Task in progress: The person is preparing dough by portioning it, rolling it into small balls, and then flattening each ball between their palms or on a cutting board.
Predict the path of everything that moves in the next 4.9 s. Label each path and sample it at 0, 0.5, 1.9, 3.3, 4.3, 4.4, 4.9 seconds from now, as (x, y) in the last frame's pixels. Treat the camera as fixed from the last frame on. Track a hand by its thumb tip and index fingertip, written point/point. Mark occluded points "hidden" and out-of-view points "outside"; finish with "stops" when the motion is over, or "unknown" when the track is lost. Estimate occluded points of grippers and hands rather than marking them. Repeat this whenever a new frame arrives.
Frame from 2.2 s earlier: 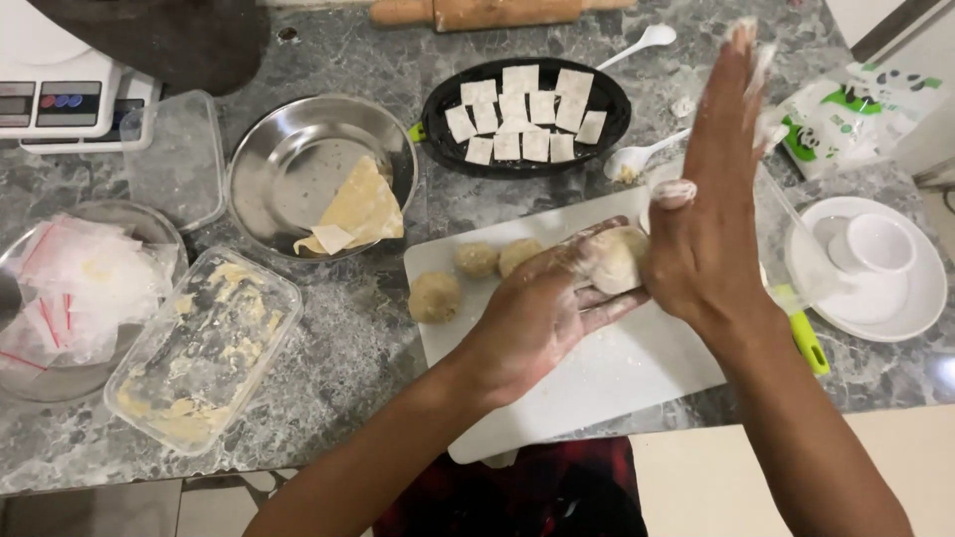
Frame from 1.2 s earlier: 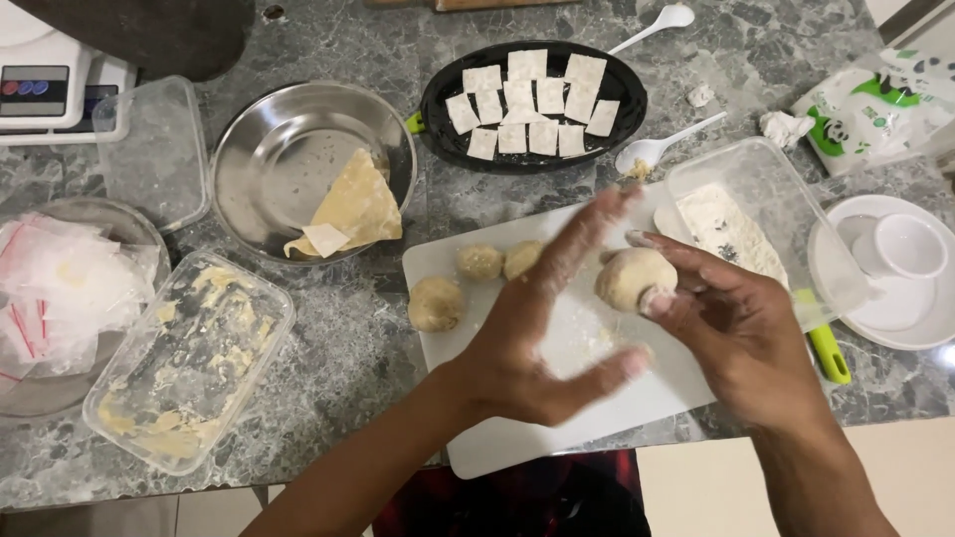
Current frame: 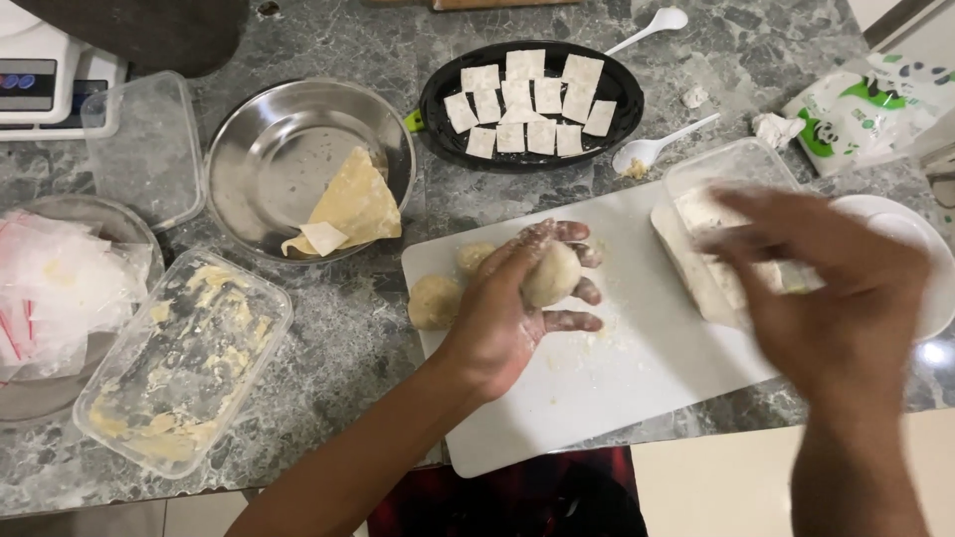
left hand: (544, 230)/(583, 241) (537, 225)/(568, 246) (542, 231)/(585, 258) (546, 230)/(596, 259) (515, 211)/(568, 234) (515, 211)/(568, 239) (519, 215)/(573, 244)
right hand: (700, 239)/(713, 201) (752, 217)/(746, 210) (723, 243)/(738, 169) (749, 245)/(758, 138) (756, 242)/(744, 157) (767, 254)/(737, 147) (725, 313)/(680, 239)

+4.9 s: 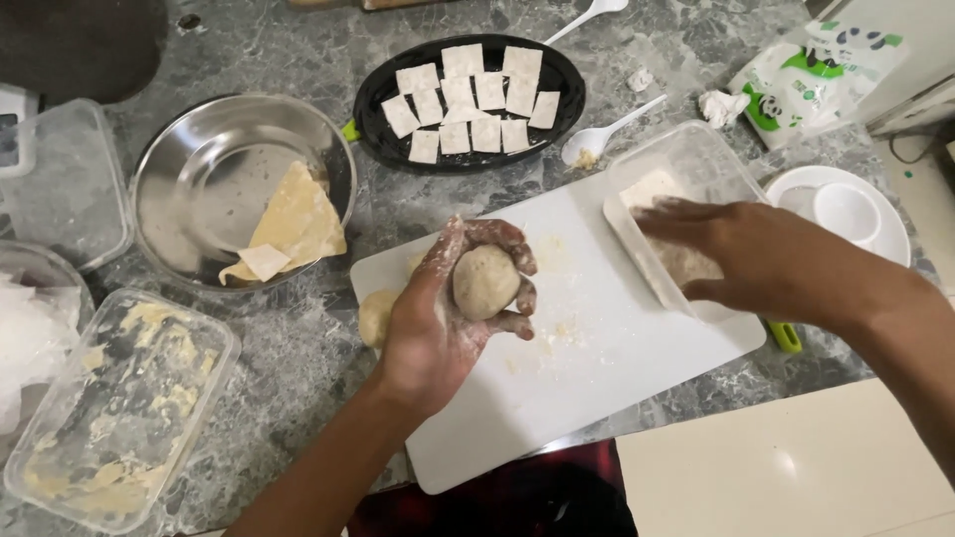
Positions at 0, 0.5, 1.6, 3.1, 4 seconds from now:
large pale dough ball: (485, 282) (515, 295) (514, 322) (519, 309) (508, 293)
left hand: (454, 223)/(515, 247) (487, 257)/(548, 258) (498, 254)/(528, 283) (507, 268)/(544, 253) (499, 235)/(537, 198)
right hand: (687, 298)/(638, 225) (694, 240)/(680, 233) (540, 316)/(525, 298) (568, 333)/(522, 262) (869, 224)/(657, 69)

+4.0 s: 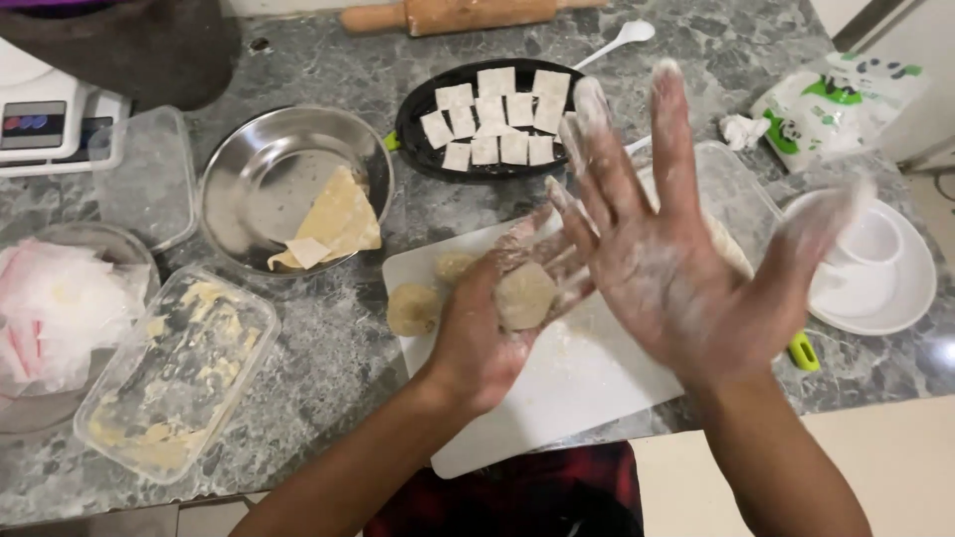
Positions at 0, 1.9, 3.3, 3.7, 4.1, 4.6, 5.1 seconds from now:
large pale dough ball: (525, 295) hidden (489, 310) (481, 346) (508, 307) (513, 312) (508, 315)
left hand: (519, 240)/(556, 210) (444, 225)/(526, 180) (406, 250)/(498, 176) (382, 226)/(475, 157) (400, 242)/(424, 171) (407, 241)/(501, 170) (439, 257)/(510, 199)
right hand: (832, 222)/(658, 94) (451, 380)/(486, 193) (598, 319)/(570, 258) (508, 343)/(485, 162) (491, 224)/(523, 98) (655, 235)/(594, 41) (449, 335)/(430, 177)

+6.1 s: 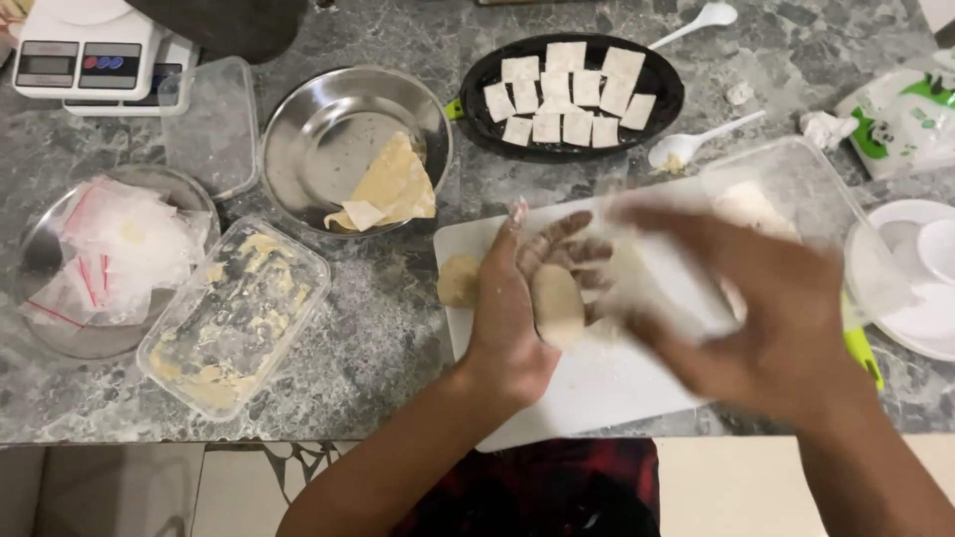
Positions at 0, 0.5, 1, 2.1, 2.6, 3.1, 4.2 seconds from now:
large pale dough ball: (557, 306) (599, 313) (621, 263) (617, 295) (615, 280) (637, 261) (547, 245)
left hand: (515, 206)/(586, 214) (542, 225)/(614, 230) (586, 264)/(597, 253) (618, 297)/(620, 269) (607, 273)/(614, 235) (545, 253)/(596, 245) (527, 180)/(597, 196)
right hand: (616, 299)/(638, 215) (608, 369)/(619, 280) (665, 308)/(686, 228) (624, 351)/(647, 253) (621, 323)/(638, 250) (638, 286)/(660, 248) (796, 250)/(812, 236)

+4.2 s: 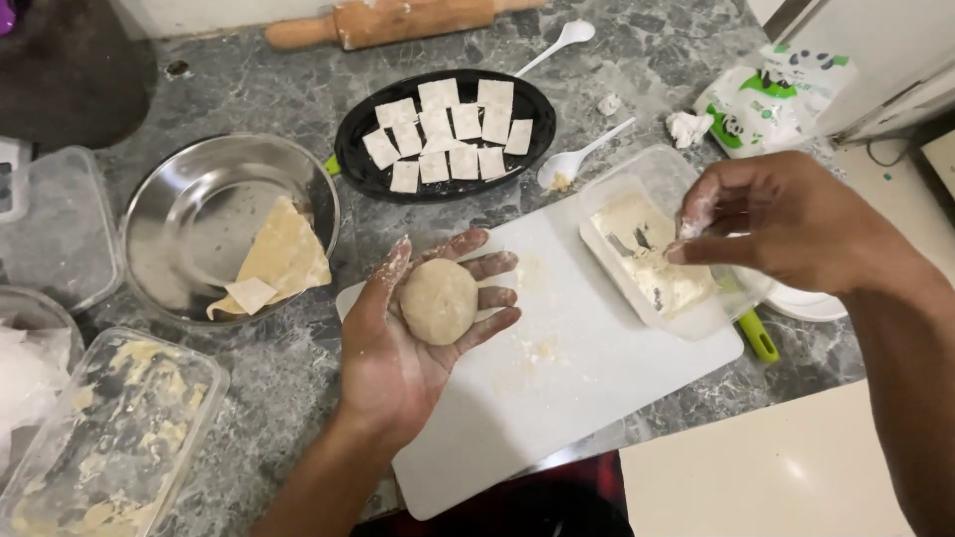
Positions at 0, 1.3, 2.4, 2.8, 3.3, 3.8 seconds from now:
large pale dough ball: (439, 301) (419, 299) stops
left hand: (400, 244)/(482, 240) (373, 246)/(458, 239) stops
right hand: (678, 254)/(688, 240) (596, 262)/(565, 244) (553, 277)/(555, 263) (568, 245)/(557, 266) (563, 276)/(557, 260) (566, 271)/(564, 268)

